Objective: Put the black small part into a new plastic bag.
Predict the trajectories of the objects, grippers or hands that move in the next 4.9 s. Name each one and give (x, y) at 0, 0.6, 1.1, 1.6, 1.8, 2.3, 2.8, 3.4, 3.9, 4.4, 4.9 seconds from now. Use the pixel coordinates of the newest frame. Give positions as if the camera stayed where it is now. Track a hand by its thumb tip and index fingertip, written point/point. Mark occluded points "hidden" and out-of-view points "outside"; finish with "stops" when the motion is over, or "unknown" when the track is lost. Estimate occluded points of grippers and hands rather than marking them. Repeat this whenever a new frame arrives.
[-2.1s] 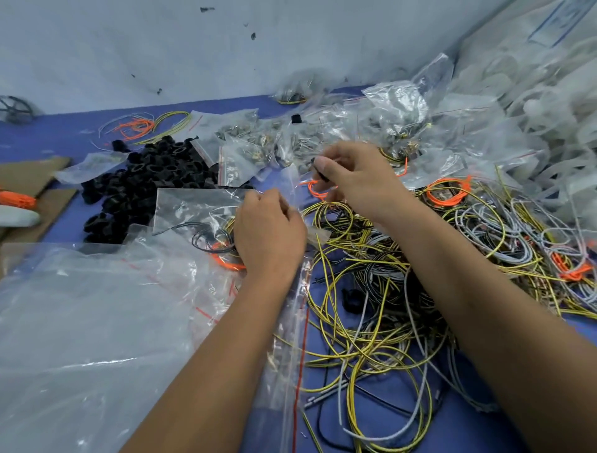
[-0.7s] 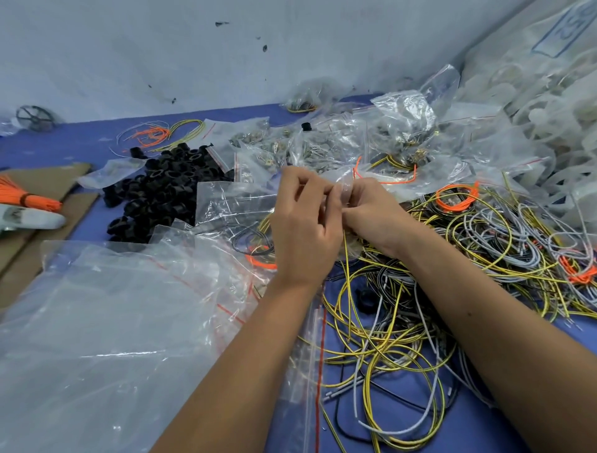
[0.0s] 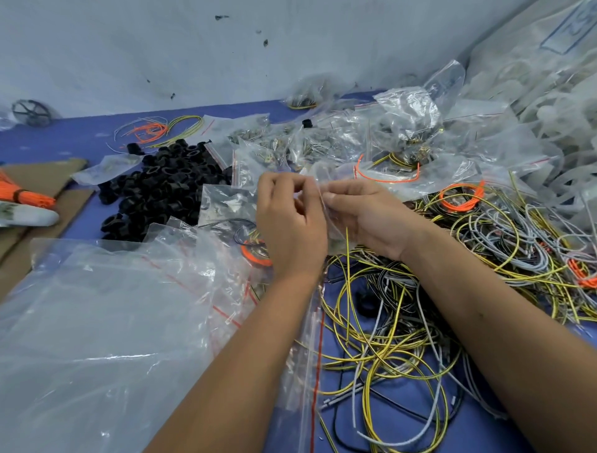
clear zip bag with wire coils: (250, 224) (250, 216) (252, 217) (252, 219) (251, 219) (253, 210) (252, 215) (259, 220) (259, 209) (274, 208) (291, 208)
small packet of metal hardware: hidden hidden (383, 142) (372, 201) (384, 169) (355, 188) (339, 197) hidden hidden hidden hidden
left hand: (303, 182)/(306, 192) (283, 189)/(285, 193) (283, 194)/(302, 168) (314, 194)/(302, 203) (309, 194)/(300, 193) (312, 187)/(319, 183) (311, 185)/(320, 180) (335, 191)/(350, 187) (317, 200)/(335, 186) (326, 187)/(338, 180) (357, 192)/(348, 180)
right hand: (320, 206)/(303, 201) (364, 151)/(364, 150) (378, 113)/(393, 90) (369, 202)/(379, 191) (393, 154)/(390, 148) (338, 194)/(332, 190) (342, 172)/(328, 178) (337, 211)/(337, 214) (332, 146)/(316, 190) (363, 154)/(351, 180) (573, 200)/outside

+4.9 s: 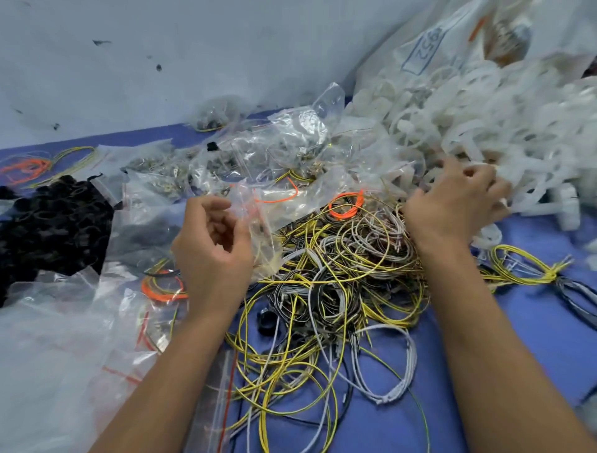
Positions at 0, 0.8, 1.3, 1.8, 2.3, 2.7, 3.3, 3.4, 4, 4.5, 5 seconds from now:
clear zip bag with wire coils: (173, 243) (202, 246) (197, 246) (180, 254) (187, 255) (183, 265) (238, 244) (256, 237) (280, 236) (259, 222) (213, 211)
white plastic wheel: hidden (438, 166) (372, 162) (275, 195) (231, 225) (184, 258) (245, 245) (263, 233) (290, 227) (262, 242) (210, 256)
white plastic wheel: hidden hidden hidden hidden hidden hidden hidden hidden (462, 161) (275, 176) hidden
left hand: (243, 216)/(230, 207) (276, 228)/(267, 221) (268, 226)/(263, 221) (238, 215)/(236, 215) (270, 223)/(274, 226) (258, 209)/(260, 211) (325, 195)/(330, 193) (346, 194)/(352, 192) (371, 184)/(378, 182) (232, 169)/(235, 163) (196, 169)/(202, 161)
right hand: (427, 197)/(442, 171) (424, 178)/(424, 157) (350, 170)/(370, 137) (295, 201)/(284, 193) (273, 239)/(273, 243) (257, 239)/(254, 241) (424, 166)/(418, 161) (447, 185)/(451, 173) (450, 168)/(448, 162) (304, 180)/(304, 173) (233, 195)/(230, 204)

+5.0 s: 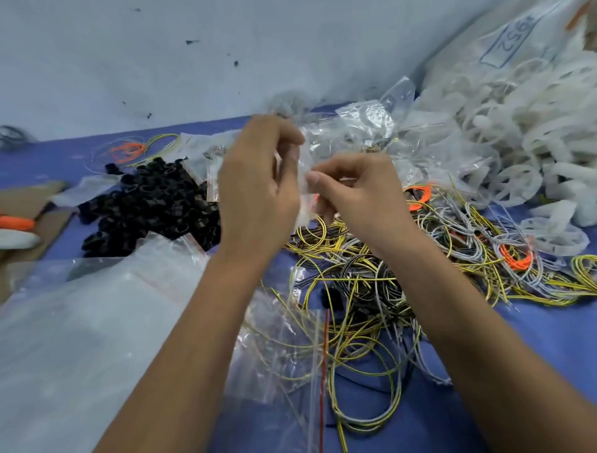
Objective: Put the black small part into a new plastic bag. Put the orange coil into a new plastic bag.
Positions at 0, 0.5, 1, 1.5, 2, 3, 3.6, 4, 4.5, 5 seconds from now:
clear zip bag with wire coils: (297, 191) (249, 230) (281, 226) (301, 213) (294, 203) (324, 247) (348, 283) (348, 287) stops
white plastic wheel: (291, 231) (245, 239) (272, 243) (293, 252) (296, 250) (304, 280) (355, 337) (352, 335) (349, 335) (345, 334)
white plastic wheel: hidden hidden hidden (289, 212) (295, 215) (319, 252) (350, 288) (346, 285) (344, 286) (337, 286)
left hand: (288, 154)/(296, 146) (317, 162)/(320, 156) (251, 186)/(269, 199) (254, 210)/(302, 202) (300, 212)/(297, 203) (308, 237)/(311, 219) (282, 198)/(282, 190) (283, 210)/(287, 191) (281, 208)/(279, 221) (274, 219)/(270, 223)
right hand: (312, 179)/(310, 187) (318, 201)/(311, 225) (312, 181)/(308, 194) (266, 107)/(271, 133) (336, 133)/(333, 151) (373, 176)/(362, 179) (364, 180)/(359, 188) (363, 186)/(364, 190) (371, 182)/(372, 176) (366, 184)/(379, 177)

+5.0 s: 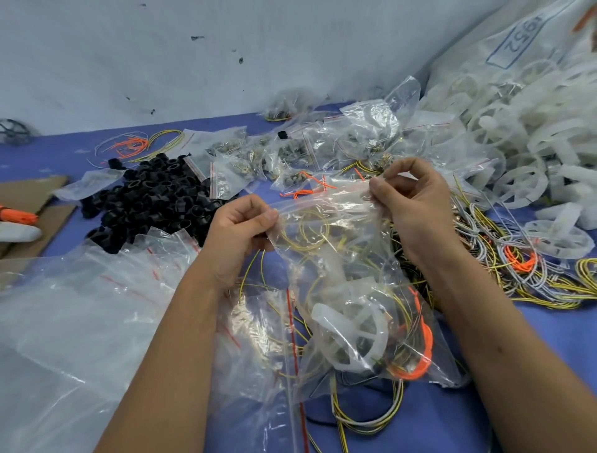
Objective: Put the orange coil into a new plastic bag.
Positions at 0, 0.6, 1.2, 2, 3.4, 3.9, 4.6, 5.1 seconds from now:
clear zip bag with wire coils: (353, 288) (360, 298) (357, 294) (356, 295) (357, 294) (359, 294) (353, 290) (351, 287)
white plastic wheel: (348, 333) (343, 333) (343, 333) (343, 333) (342, 333) (342, 335) (337, 329) (335, 324)
white plastic wheel: (340, 285) (335, 286) (334, 283) (333, 284) (334, 283) (332, 283) (331, 279) (330, 277)
left hand: (278, 216)/(274, 220) (361, 200)/(348, 197) (335, 204)/(333, 205) (342, 203)/(338, 207) (336, 209)/(329, 210) (342, 202)/(338, 204) (324, 205)/(323, 209) (316, 203)/(312, 208)
right hand: (371, 183)/(385, 176) (350, 197)/(365, 183) (351, 196)/(351, 199) (348, 199)/(349, 206) (354, 191)/(356, 205) (351, 197)/(352, 205) (360, 192)/(362, 201) (363, 189)/(363, 198)

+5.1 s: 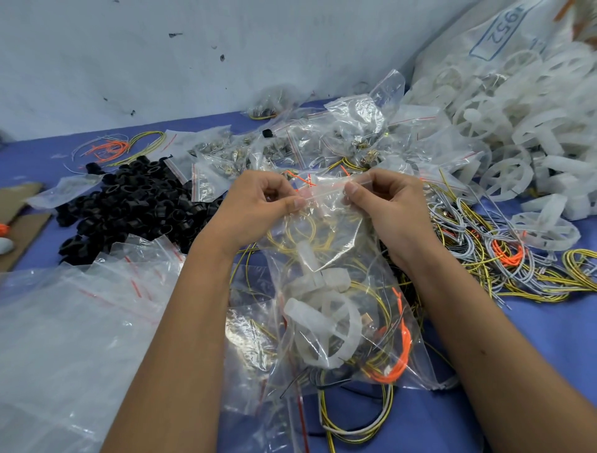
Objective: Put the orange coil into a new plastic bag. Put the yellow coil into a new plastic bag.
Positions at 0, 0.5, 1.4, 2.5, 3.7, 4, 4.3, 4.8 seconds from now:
clear zip bag with wire coils: (338, 290) (337, 284) (339, 278) (291, 218) (270, 108) stops
white plastic wheel: (324, 327) (322, 322) (320, 315) (275, 258) hidden hidden hidden hidden
white plastic wheel: (317, 278) (317, 274) (315, 268) (282, 230) hidden hidden hidden hidden
empty clear zip bag: (254, 374) (254, 374) (254, 374) (254, 374) (221, 388) (245, 325) (277, 256) (303, 228)
left hand: (301, 203)/(297, 208) (291, 204)/(288, 204) (268, 201)/(269, 203) (230, 154)/(240, 167) (239, 167)/(251, 175) (255, 166)/(271, 191) (267, 176)/(262, 216) (240, 180)/(213, 223)
right hand: (348, 187)/(348, 196) (352, 184)/(350, 189) (361, 179)/(360, 185) (313, 222)/(321, 225) (236, 293)/(259, 282) (269, 249)/(272, 247) (314, 186)/(319, 198) (361, 180)/(371, 180)

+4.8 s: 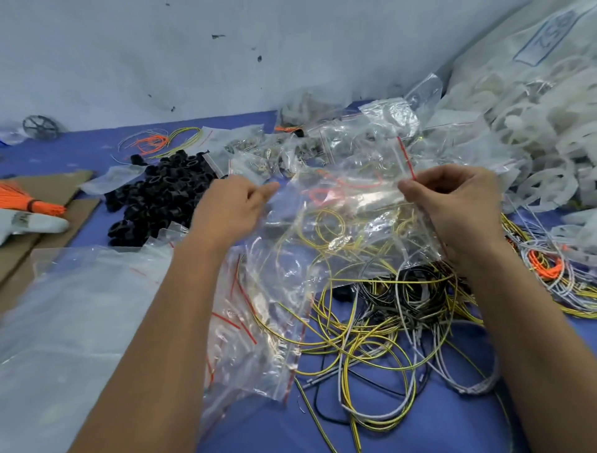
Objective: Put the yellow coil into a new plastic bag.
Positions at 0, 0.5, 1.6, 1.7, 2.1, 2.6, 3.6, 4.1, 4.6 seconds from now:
empty clear zip bag: (345, 224) (330, 219) (308, 241) (308, 241) (306, 242) (289, 246) (260, 225) stops
orange wire coil: (326, 194) (326, 194) (326, 194) (326, 194) (326, 194) (326, 194) (318, 196) (351, 166) (389, 159)
left hand: (277, 177)/(249, 216) (263, 182)/(260, 194) (330, 205)/(338, 227) (322, 210)/(332, 224) (337, 221)/(333, 219) (346, 214)/(340, 234) (301, 214)/(293, 215) (308, 206)/(304, 214) (313, 202)/(312, 215)
right hand: (396, 182)/(406, 183) (400, 183)/(402, 189) (350, 217)/(347, 216) (340, 230)/(347, 216) (353, 212)/(357, 219) (358, 226)/(357, 207) (328, 193)/(322, 199) (360, 158)/(354, 158) (413, 156)/(406, 152)

